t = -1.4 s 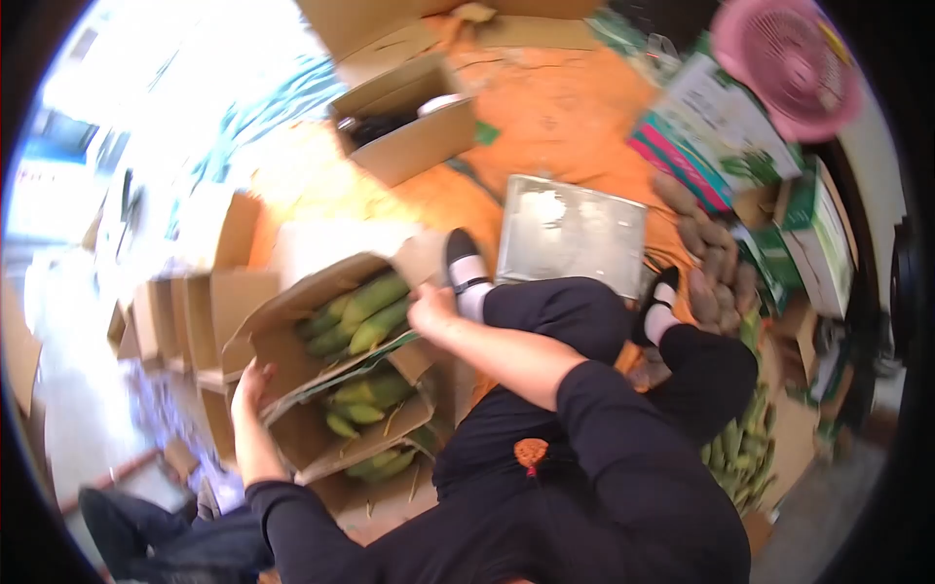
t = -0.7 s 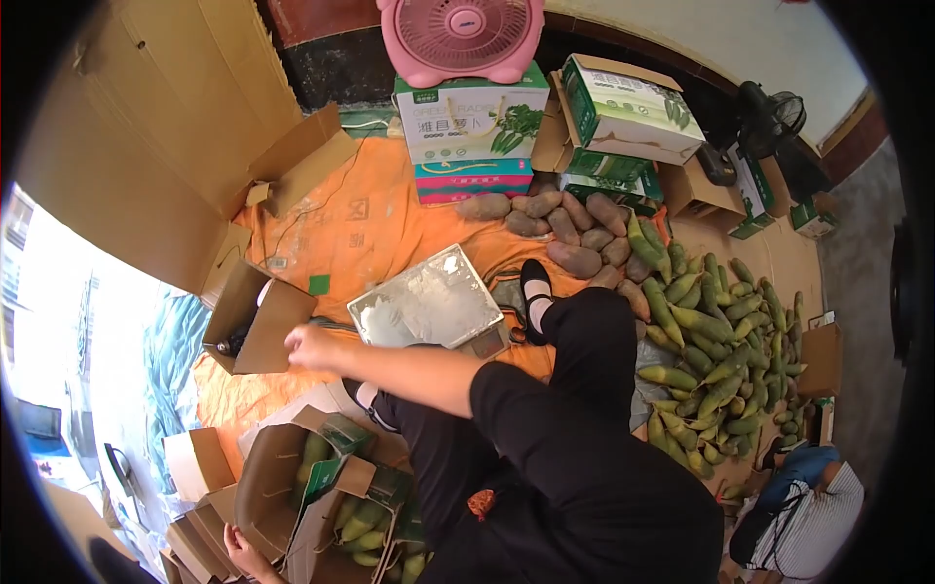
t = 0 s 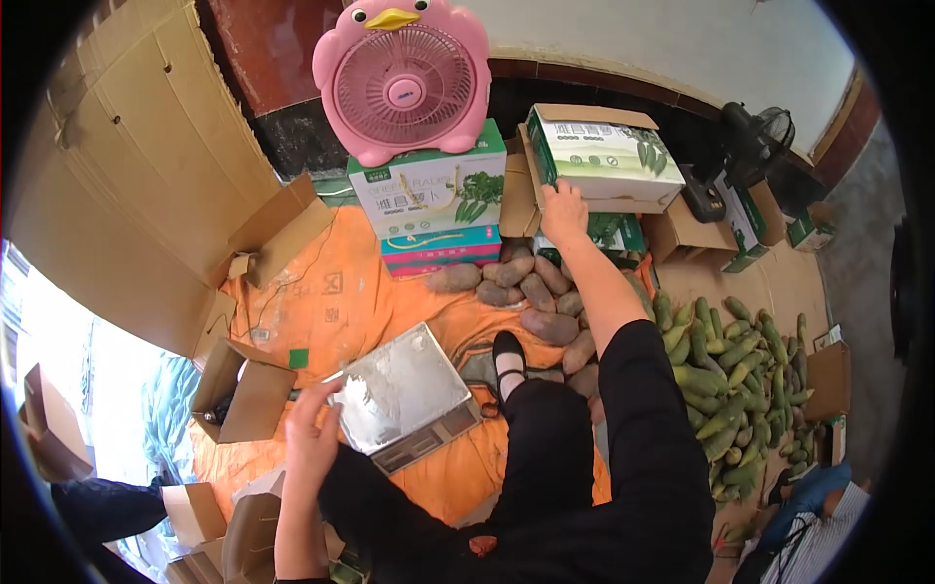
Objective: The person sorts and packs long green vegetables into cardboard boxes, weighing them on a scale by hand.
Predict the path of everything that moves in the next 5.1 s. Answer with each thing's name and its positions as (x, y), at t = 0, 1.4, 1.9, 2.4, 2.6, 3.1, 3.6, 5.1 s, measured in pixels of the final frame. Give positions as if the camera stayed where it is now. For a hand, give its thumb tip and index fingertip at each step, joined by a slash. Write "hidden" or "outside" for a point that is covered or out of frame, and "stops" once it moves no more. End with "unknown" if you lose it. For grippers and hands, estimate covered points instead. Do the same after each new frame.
green and white cardboard gift box: (603, 158) (619, 168) (630, 173) (626, 249) (556, 271) (417, 310) (370, 366) (388, 386)
left hand: (336, 408)/(336, 386) (369, 395)/(368, 370) (367, 400)/(369, 377) (348, 427)/(348, 408) (337, 437)/(335, 419) (308, 445)/(304, 424) (282, 444)/(278, 429) (381, 458)/(382, 445)
right hand: (548, 213)/(545, 191) (554, 147)/(547, 132) (586, 167)/(587, 171) (633, 203)/(640, 192) (591, 205)/(604, 202) (364, 387)/(374, 376) (371, 460)/(369, 434) (586, 476)/(591, 469)

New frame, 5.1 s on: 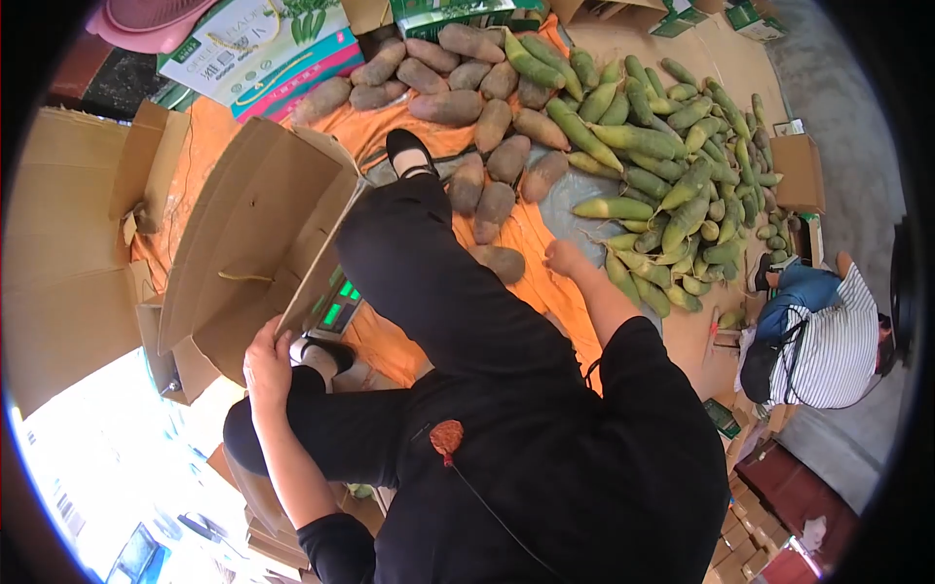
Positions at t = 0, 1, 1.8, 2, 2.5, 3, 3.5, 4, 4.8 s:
green radish: (612, 209) (612, 209) (607, 207) (570, 189) (399, 59) (287, 258) (341, 249) stops
green radish: (532, 64) (532, 64) (532, 64) (532, 64) (532, 64) (532, 64) (532, 64) (522, 57) (512, 92)
left hand: (285, 335)/(281, 319) (281, 329)/(280, 315) (282, 323)/(281, 313) (281, 325)/(279, 316) (280, 331)/(276, 316) (281, 326)/(278, 317) (278, 321)/(279, 315) stops
right hand: (545, 267)/(548, 258) (540, 242)/(540, 217) (582, 212)/(576, 204) (564, 190)/(562, 167) (387, 37)/outside (293, 259)/(274, 253) (252, 212)/(250, 210) (533, 78)/(545, 53) (515, 97)/(513, 104)

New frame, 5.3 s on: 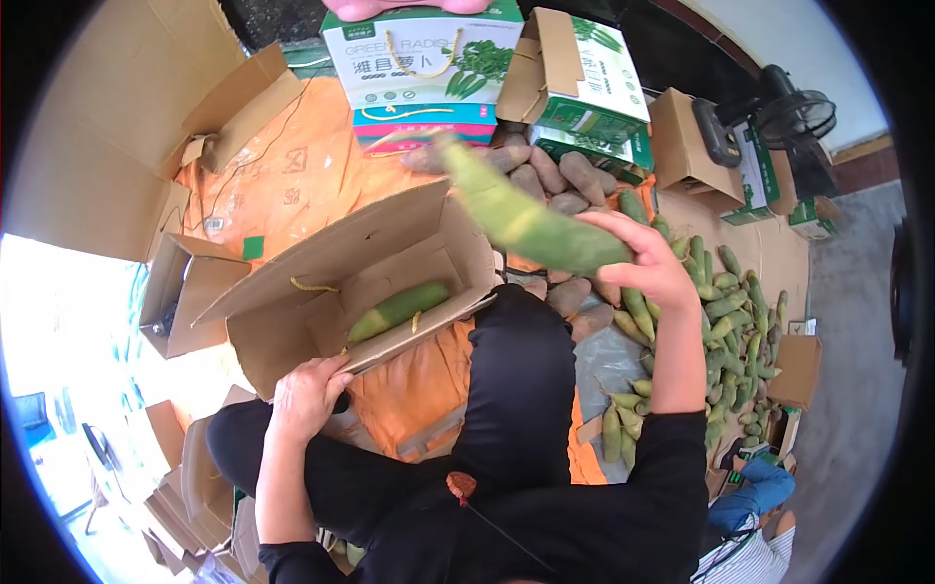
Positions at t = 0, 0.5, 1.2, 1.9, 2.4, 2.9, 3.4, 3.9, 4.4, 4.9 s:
green and white cardboard gift box: (358, 292) (350, 296) (367, 286) (380, 279) (370, 279) (358, 280) (340, 295) (335, 294) (354, 288) (373, 283)
green radish: (529, 219) (358, 289) (415, 268) stops
green radish: (634, 293) (634, 293) (634, 293) (628, 272) (621, 276) (611, 284) (563, 196) (298, 324) (328, 312) (351, 302)
left hand: (348, 374)/(342, 360) (350, 377)/(348, 361) (351, 371)/(349, 358) (360, 351)/(349, 355) (356, 353)/(347, 354) (354, 375)/(340, 351) (334, 387)/(327, 356) (341, 381)/(333, 354) (345, 381)/(341, 352) (362, 375)/(343, 342)
right hand: (601, 277)/(582, 216) (388, 289)/(385, 269) (523, 188)/(513, 176) (631, 278)/(640, 267) (620, 292)/(634, 278) (607, 279)/(626, 263) (565, 240)/(582, 140) (319, 332)/(295, 311) (313, 352)/(312, 335) (531, 208)/(532, 203)

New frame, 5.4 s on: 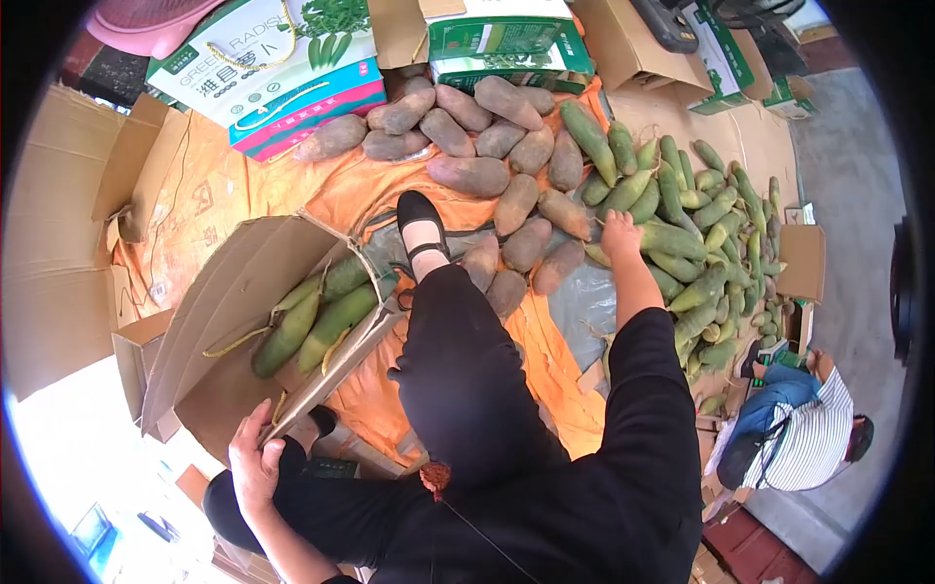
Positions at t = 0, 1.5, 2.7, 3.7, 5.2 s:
green and white cardboard gift box: (270, 336) (247, 359) (265, 342) (275, 330) (248, 367)
green radish: (666, 239) (555, 202) (308, 359) stops
green radish: (599, 255) (599, 255) (599, 255) (616, 262) (400, 269)
left hand: (286, 443)/(265, 403) (296, 452)/(270, 423) (302, 445)/(280, 419) (304, 435)/(283, 410) (295, 460)/(271, 430)
right hand: (610, 233)/(610, 220) (738, 223)/(712, 202) (548, 142)/(541, 139) (588, 257)/(589, 252) (724, 325)/(648, 272)

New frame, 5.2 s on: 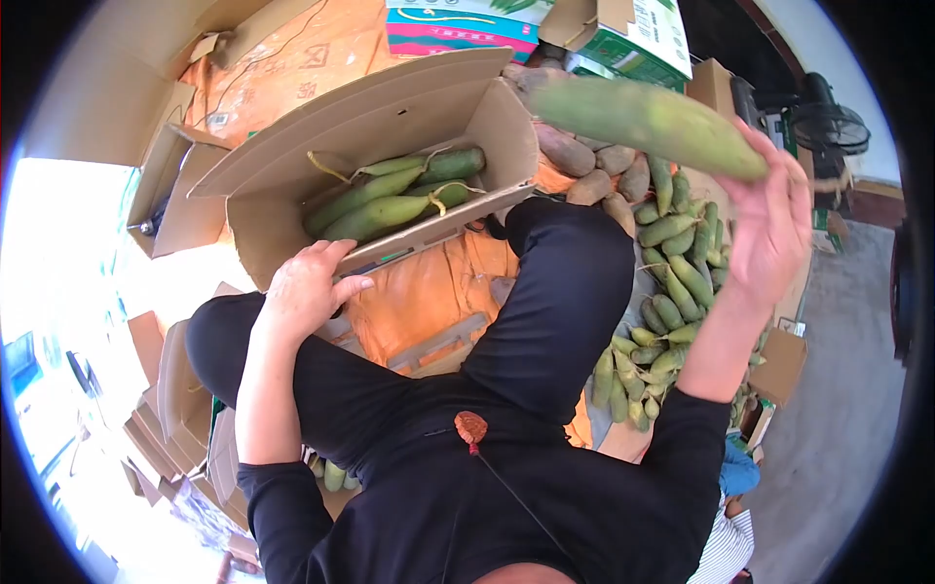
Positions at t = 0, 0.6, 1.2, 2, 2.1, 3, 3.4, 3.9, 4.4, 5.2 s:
green and white cardboard gift box: (377, 168) (378, 161) (366, 170) (413, 151) (410, 150) (402, 166) (394, 158) (368, 167) (362, 169) (400, 150)
green radish: (650, 124) (332, 185) (355, 181) stops
green radish: (660, 182) (660, 182) (660, 182) (660, 182) (660, 182) (658, 169) (649, 177) (653, 153) (496, 147) (414, 188)
left hand: (366, 282)/(349, 245) (369, 284)/(350, 244) (358, 264)/(340, 231) (395, 257)/(359, 227) (396, 256)/(360, 229) (403, 249)/(356, 234) (390, 263)/(354, 233) (371, 274)/(346, 236) (370, 279)/(345, 239) (379, 271)/(352, 230)
right hand: (786, 169)/(768, 143) (350, 168)/(359, 168) (572, 107)/(561, 97) (637, 221)/(641, 218) (646, 223)/(650, 221) (643, 185)/(652, 196) (651, 188)/(643, 196) (678, 194)/(665, 194) (516, 132)/(514, 102) (608, 170)/(607, 163)

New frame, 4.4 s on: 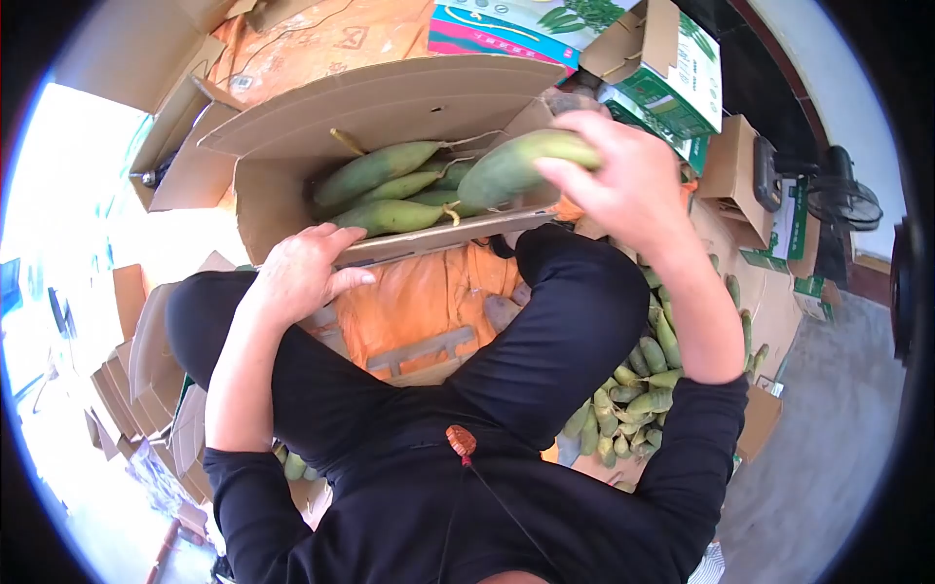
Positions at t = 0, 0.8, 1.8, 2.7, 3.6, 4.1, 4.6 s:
green and white cardboard gift box: (387, 164) (430, 152) (417, 166) (417, 154) (387, 170) (394, 179) (390, 180)
green radish: (523, 166) (429, 191) stops
green radish: (673, 272) (673, 272) (670, 270) (653, 267) (493, 156) (447, 191) (447, 191)
left hand: (375, 281)/(354, 233) (387, 275)/(364, 225) (364, 219)/(342, 207) (381, 231)/(352, 215) (366, 274)/(350, 238) (361, 267)/(349, 237) (356, 258)/(348, 238)
right hand: (559, 160)/(562, 128) (626, 210)/(626, 203) (649, 269)/(651, 280) (647, 266)/(638, 275) (567, 204)/(539, 149) (535, 150)/(522, 121) unknown

